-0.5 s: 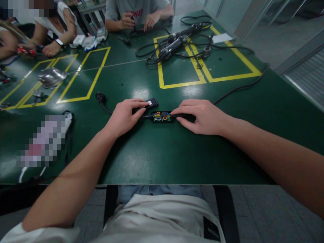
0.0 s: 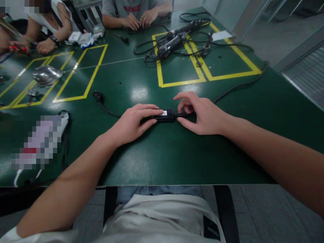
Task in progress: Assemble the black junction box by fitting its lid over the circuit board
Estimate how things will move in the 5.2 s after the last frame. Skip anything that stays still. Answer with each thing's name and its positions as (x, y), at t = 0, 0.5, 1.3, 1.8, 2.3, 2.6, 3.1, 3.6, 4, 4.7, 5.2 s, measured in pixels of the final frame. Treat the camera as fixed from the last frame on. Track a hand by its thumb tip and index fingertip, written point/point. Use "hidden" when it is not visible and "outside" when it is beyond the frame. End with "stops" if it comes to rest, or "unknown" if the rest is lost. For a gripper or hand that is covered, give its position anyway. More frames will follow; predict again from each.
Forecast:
black lid with white label: (164, 113) (162, 112) (151, 105) (151, 105) (150, 105) (152, 101) stops
black junction box with circuit board and cable: (165, 118) (162, 117) (161, 116) (161, 115) (160, 115) (161, 115) (163, 112) (162, 114) stops
left hand: (156, 120)/(164, 114) (155, 118)/(160, 108) (146, 110)/(150, 103) (146, 109)/(151, 105) (148, 115)/(150, 109) (146, 118)/(151, 111) (145, 114)/(155, 107) (147, 117)/(155, 111) (149, 115)/(154, 108) (146, 107)/(148, 100) (146, 107)/(153, 103)
right hand: (178, 120)/(172, 102) (177, 117)/(168, 106) (178, 116)/(169, 111) (176, 115)/(168, 114) (176, 116)/(167, 114) (176, 115)/(167, 114) (179, 111)/(169, 109) (178, 114)/(169, 113) stops

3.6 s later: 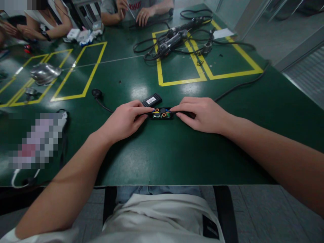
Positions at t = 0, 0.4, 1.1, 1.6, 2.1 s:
black lid with white label: (151, 101) (151, 101) (150, 101) (150, 100) (142, 101)
left hand: (147, 116)/(155, 111) (149, 114)/(154, 108) (145, 106)/(148, 99) (145, 106)/(152, 102) (143, 105)/(143, 100)

